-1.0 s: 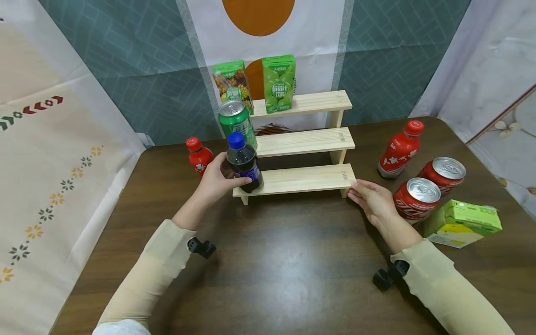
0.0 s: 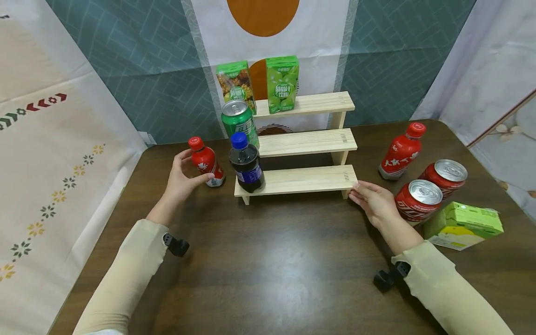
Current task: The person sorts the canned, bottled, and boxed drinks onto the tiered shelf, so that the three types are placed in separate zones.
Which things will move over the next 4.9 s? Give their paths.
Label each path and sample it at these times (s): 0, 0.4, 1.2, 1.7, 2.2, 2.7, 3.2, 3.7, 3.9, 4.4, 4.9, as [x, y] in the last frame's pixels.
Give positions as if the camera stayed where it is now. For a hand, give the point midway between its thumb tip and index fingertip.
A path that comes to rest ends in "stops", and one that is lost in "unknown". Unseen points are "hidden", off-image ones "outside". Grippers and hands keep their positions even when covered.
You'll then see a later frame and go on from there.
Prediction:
red bottle with red cap: [206, 163] [207, 162] [200, 168] [183, 169] [186, 171] [241, 172] [277, 168] [286, 163] [290, 162] [295, 159] [295, 157]
left hand: [196, 161] [199, 160] [196, 164] [181, 166] [186, 169] [240, 169] [278, 166] [287, 162] [290, 161] stops

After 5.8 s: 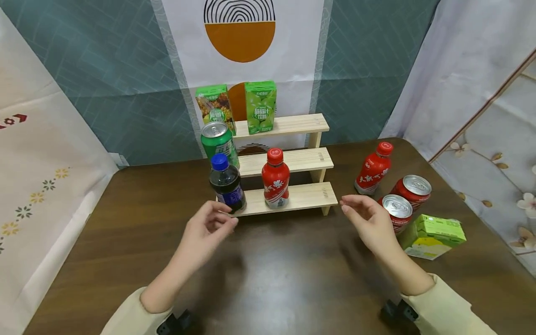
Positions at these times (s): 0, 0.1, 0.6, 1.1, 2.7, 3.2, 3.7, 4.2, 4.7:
green and yellow pear juice box: [431, 237] [431, 237] [431, 237] [431, 237] [438, 238] [460, 216] [433, 168] [402, 111] [346, 78]
left hand: [230, 216] [218, 212] [198, 205] [205, 210] [212, 210] stops
right hand: [341, 202] [347, 202] [408, 197] [455, 210] [444, 232] [475, 206] unknown

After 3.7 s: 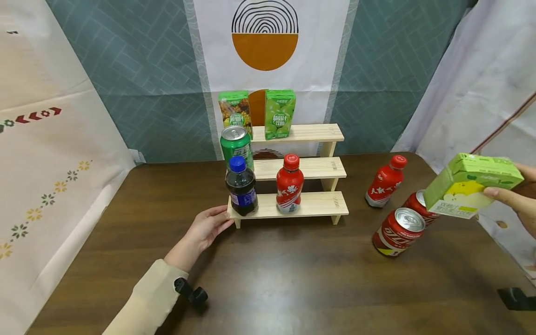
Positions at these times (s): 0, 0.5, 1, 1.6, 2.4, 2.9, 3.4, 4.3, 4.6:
green and yellow pear juice box: [451, 183] [423, 125] [369, 91] [325, 99] [323, 112] stops

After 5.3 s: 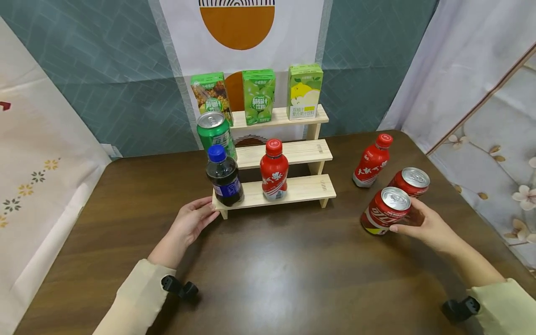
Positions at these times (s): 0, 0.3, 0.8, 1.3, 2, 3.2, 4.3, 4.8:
red cola can with yellow patch: [385, 211] [385, 211] [382, 216] [380, 186] [355, 132] [282, 124] [269, 133] [269, 133]
right hand: [391, 212] [386, 212] [381, 216] [381, 185] [353, 131] [282, 121] [269, 131] [271, 134]

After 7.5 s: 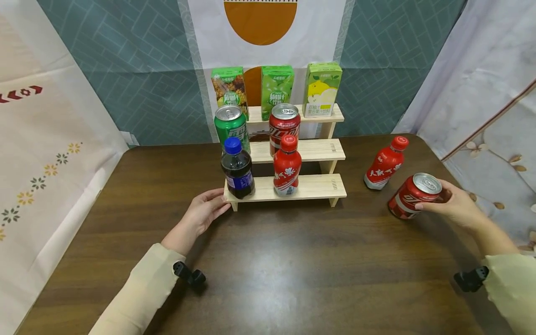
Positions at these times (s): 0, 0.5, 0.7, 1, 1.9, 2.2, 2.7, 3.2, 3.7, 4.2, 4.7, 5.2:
red cola can: [415, 196] [412, 199] [409, 200] [409, 194] [389, 158] [368, 139] [344, 128] [333, 133] [329, 134] stops
right hand: [417, 193] [414, 194] [412, 195] [411, 188] [392, 147] [372, 128] [346, 117] [333, 122] [326, 123] [330, 124] [350, 124] [399, 135]

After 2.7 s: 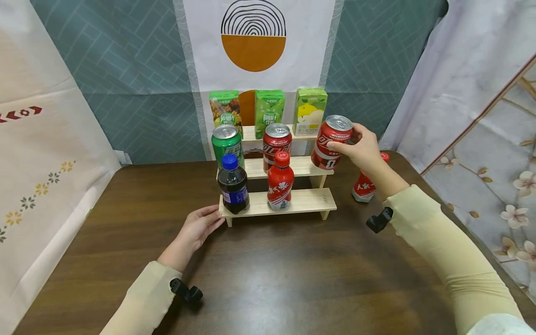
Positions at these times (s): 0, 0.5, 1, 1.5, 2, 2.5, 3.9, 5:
red cola can: [332, 142] [322, 148] [318, 149] stops
red bottle with red cap: [364, 186] [364, 186] [364, 186] [364, 186] [364, 186] [364, 186] [382, 182] [373, 173]
right hand: [332, 134] [321, 138] [315, 140] [318, 140] [337, 140] [380, 150] [373, 184] [356, 178]

